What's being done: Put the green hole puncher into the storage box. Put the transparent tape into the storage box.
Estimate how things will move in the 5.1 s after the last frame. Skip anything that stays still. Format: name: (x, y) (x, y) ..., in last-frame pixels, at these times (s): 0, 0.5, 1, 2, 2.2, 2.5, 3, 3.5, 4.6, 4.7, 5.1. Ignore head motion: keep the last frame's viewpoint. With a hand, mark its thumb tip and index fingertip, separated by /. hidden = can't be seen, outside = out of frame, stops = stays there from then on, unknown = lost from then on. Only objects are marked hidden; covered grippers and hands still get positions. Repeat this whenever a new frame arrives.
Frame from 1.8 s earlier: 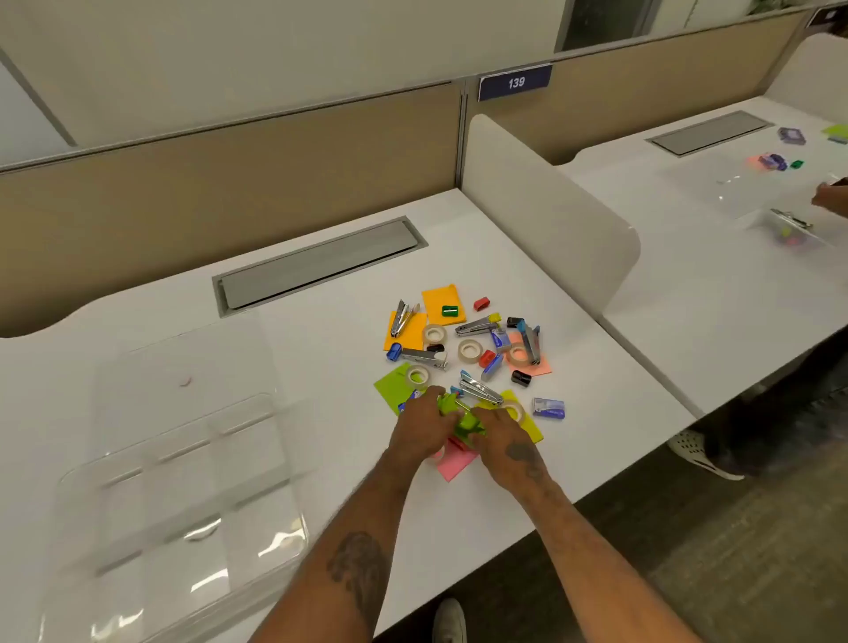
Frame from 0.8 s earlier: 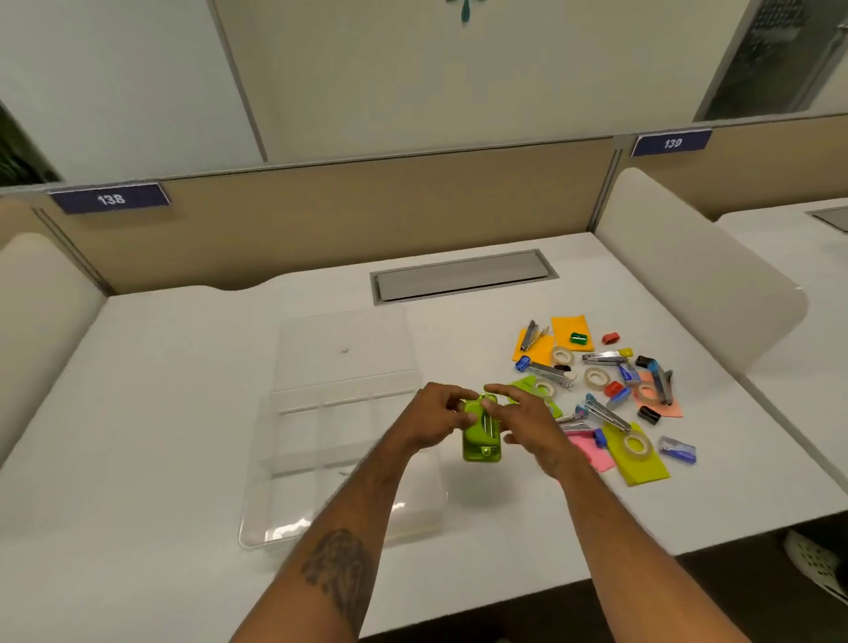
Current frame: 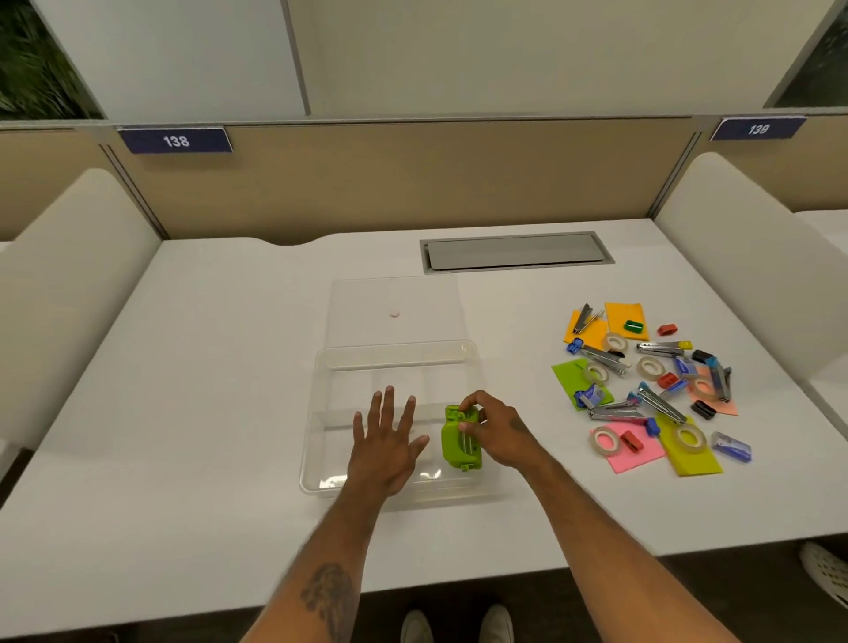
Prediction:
transparent tape roll: (604, 441) (604, 441) (604, 441) (604, 441) (604, 441) (607, 444) (598, 428) (502, 380) hidden hidden (450, 401)
transparent tape roll: (690, 437) (690, 437) (690, 437) (690, 437) (690, 437) (686, 437) (620, 407) (554, 377) hidden hidden (454, 391)
left hand: (423, 435)/(408, 395) (420, 436)/(408, 398) (449, 421)/(431, 376) (625, 442)/(607, 401) (627, 455)/(607, 421) (621, 455)/(605, 427) (617, 436)/(596, 408) (518, 387)/(502, 366) (477, 371)/(458, 336) (497, 370)/(477, 334) (577, 370)/(558, 343)
right hand: (459, 423)/(462, 413) (462, 423)/(461, 419) (494, 398)/(516, 363) (689, 436)/(716, 420) (683, 438)/(710, 424) (678, 439)/(697, 423) (683, 426)/(710, 419) (550, 386)/(560, 363) (507, 356)/(525, 332) (535, 357)/(556, 338) (633, 370)/(647, 354)

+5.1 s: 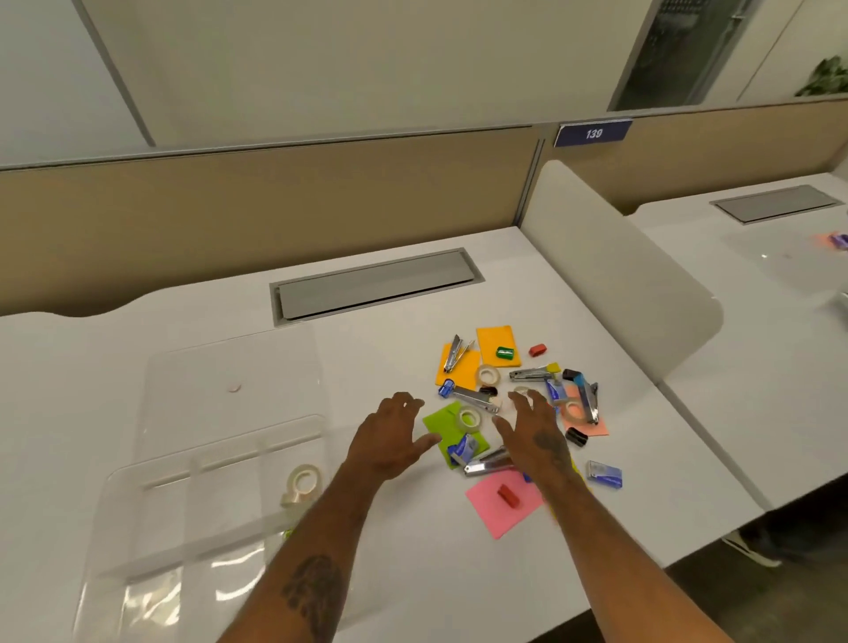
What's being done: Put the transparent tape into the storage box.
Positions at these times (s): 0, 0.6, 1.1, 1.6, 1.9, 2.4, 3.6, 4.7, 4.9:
transparent tape roll: (469, 419) (469, 419) (471, 417) (378, 405) (296, 446) (282, 473) hidden hidden hidden
transparent tape roll: (519, 396) (519, 396) (522, 383) (426, 381) (343, 414) (313, 455) hidden hidden hidden
transparent tape roll: (574, 411) (574, 411) (574, 411) (574, 411) (574, 411) (574, 411) hidden (571, 401) (551, 393)
left hand: (437, 432)/(419, 398) (492, 421)/(460, 396) (484, 425)/(461, 397) (391, 415)/(372, 392) (309, 454)/(290, 427) (296, 484)/(277, 451) (507, 393)/(484, 355) (503, 384)/(495, 361) (506, 379)/(496, 354)
right hand: (498, 415)/(513, 392) (516, 406)/(514, 378) (519, 392)/(524, 369) (421, 391)/(422, 361) (340, 429)/(337, 396) (307, 471)/(306, 429) (573, 444)/(579, 407) (562, 410)/(568, 381) (545, 402)/(547, 376)

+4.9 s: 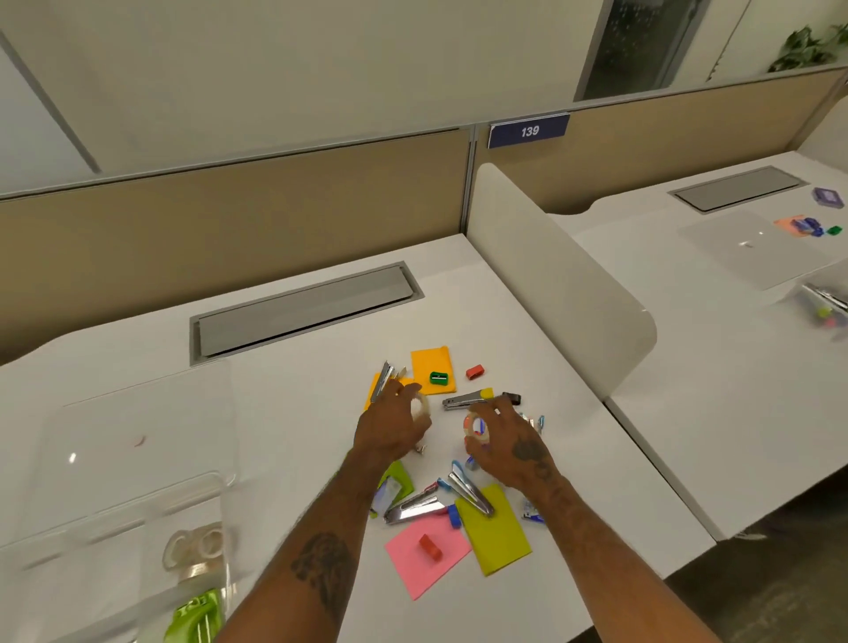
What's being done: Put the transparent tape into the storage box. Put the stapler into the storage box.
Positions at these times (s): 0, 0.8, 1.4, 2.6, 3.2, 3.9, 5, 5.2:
transparent tape roll: (419, 407) (161, 526) hidden hidden hidden hidden hidden hidden
transparent tape roll: (476, 427) (215, 505) hidden hidden hidden hidden hidden hidden
silver stapler with pink tip: (416, 505) (416, 505) (416, 505) (416, 505) (435, 504) (311, 480) outside outside
silver stapler with blue tip: (468, 489) (468, 489) (468, 489) (468, 489) (449, 478) (371, 457) outside outside
left hand: (427, 414)/(419, 385) (168, 543)/(162, 497) (148, 551)/(129, 489) (418, 519)/(418, 484) (427, 502)/(425, 486) (326, 484)/(313, 453) outside outside/(11, 640)
right hand: (467, 438)/(472, 407) (216, 518)/(216, 473) (166, 519)/(181, 464) (475, 502)/(470, 465) (460, 492)/(444, 456) (363, 484)/(370, 436) outside/(103, 631) outside

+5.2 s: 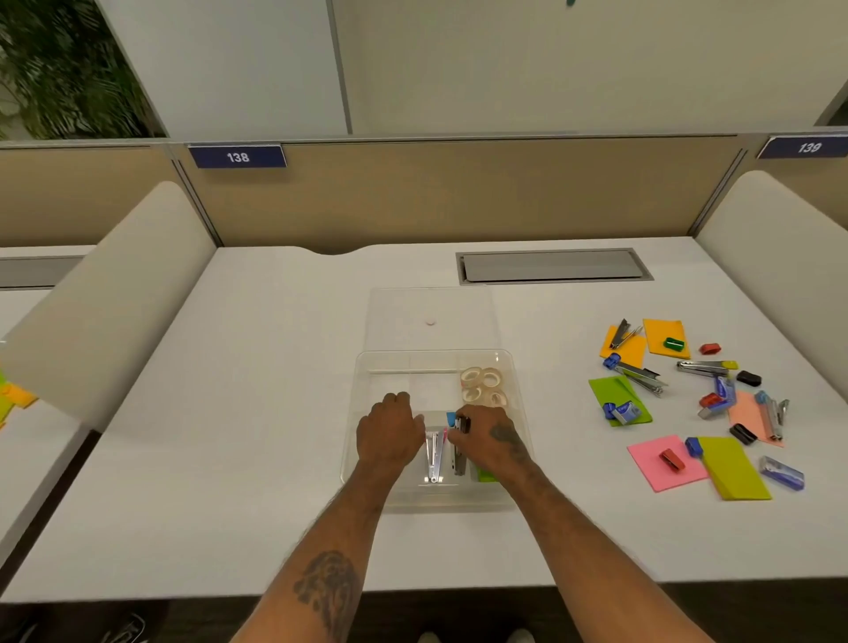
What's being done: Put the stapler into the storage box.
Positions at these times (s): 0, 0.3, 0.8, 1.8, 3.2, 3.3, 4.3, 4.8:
silver stapler with white tip: (641, 378) (641, 378) (641, 378) (641, 378) (550, 352) (515, 362) (424, 441) (430, 459)
silver stapler with blue tip: (772, 415) (772, 415) (772, 415) (772, 415) (602, 371) (566, 376) (458, 452) (458, 452)
left hand: (419, 411)/(404, 397) (413, 411)/(396, 383) (446, 409)/(425, 364) (653, 384)/(647, 350) (540, 362)/(544, 328) (510, 373)/(510, 340) (431, 437)/(421, 416) (440, 406)/(424, 361)
right hand: (448, 430)/(456, 428) (452, 416)/(463, 403) (484, 406)/(506, 371) (749, 403)/(777, 392) (602, 374)/(603, 358) (564, 381)/(565, 364) (473, 414)/(481, 407) (497, 405)/(518, 384)

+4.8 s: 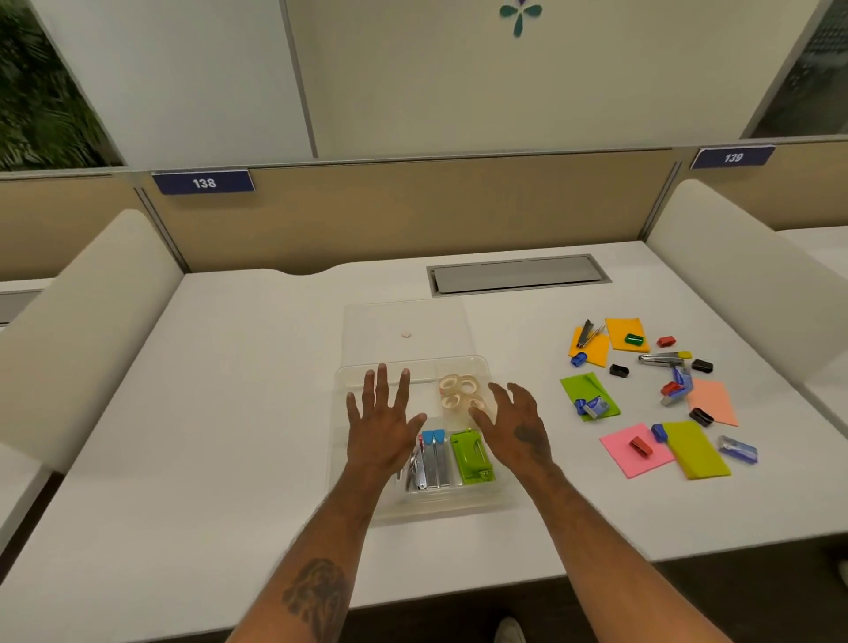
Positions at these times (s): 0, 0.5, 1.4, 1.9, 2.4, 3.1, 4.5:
silver stapler with cream tip: (587, 334) (587, 334) (587, 334) (590, 325) (587, 315) (475, 348) (413, 463)
silver stapler with yellow tip: (664, 358) (664, 358) (664, 358) (655, 362) (654, 344) (532, 373) (431, 463)
left hand: (421, 412)/(402, 370) (513, 388)/(498, 344) (606, 347)/(589, 316) (602, 339)/(597, 319) (582, 324)/(585, 315) (477, 355)/(469, 344) (402, 421)/(380, 385)
right hand: (476, 407)/(494, 386) (577, 395)/(606, 375) (667, 366)/(671, 343) (666, 374)/(661, 362) (657, 347)/(658, 343) (535, 359)/(537, 346) (436, 407)/(446, 387)

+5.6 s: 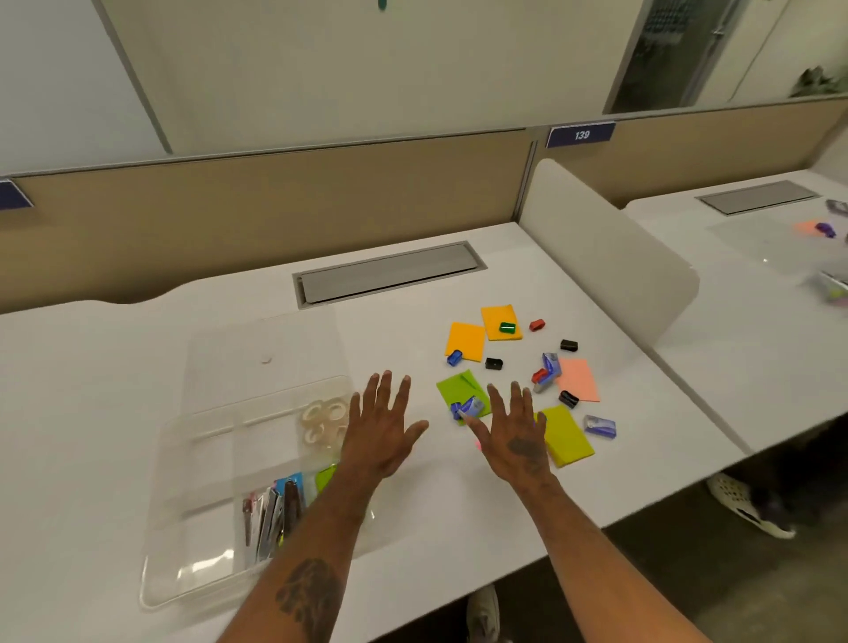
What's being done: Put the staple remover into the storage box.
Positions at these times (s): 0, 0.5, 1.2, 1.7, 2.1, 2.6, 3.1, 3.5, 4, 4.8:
small blue and white box: (470, 408) hidden hidden (383, 390) (270, 432) (260, 454) stops
small blue and white box: (600, 426) (597, 428) (593, 431) (473, 366) (321, 402) (288, 443) stops
left hand: (423, 418)/(404, 375) (481, 427)/(487, 386) (480, 420)/(483, 386) (391, 401)/(380, 364) (278, 447)/(264, 416) (265, 459)/(250, 409) (320, 414)/(292, 363) (436, 387)/(419, 337) (541, 382)/(533, 357) (537, 363)/(543, 347)
right hand: (472, 415)/(495, 389) (585, 423)/(586, 392) (598, 435)/(601, 413) (468, 377)/(474, 360) (309, 417)/(316, 401) (272, 415)/(288, 389) (371, 398)/(398, 365) (496, 379)/(522, 356) (567, 362)/(573, 352) (548, 363)/(550, 345)

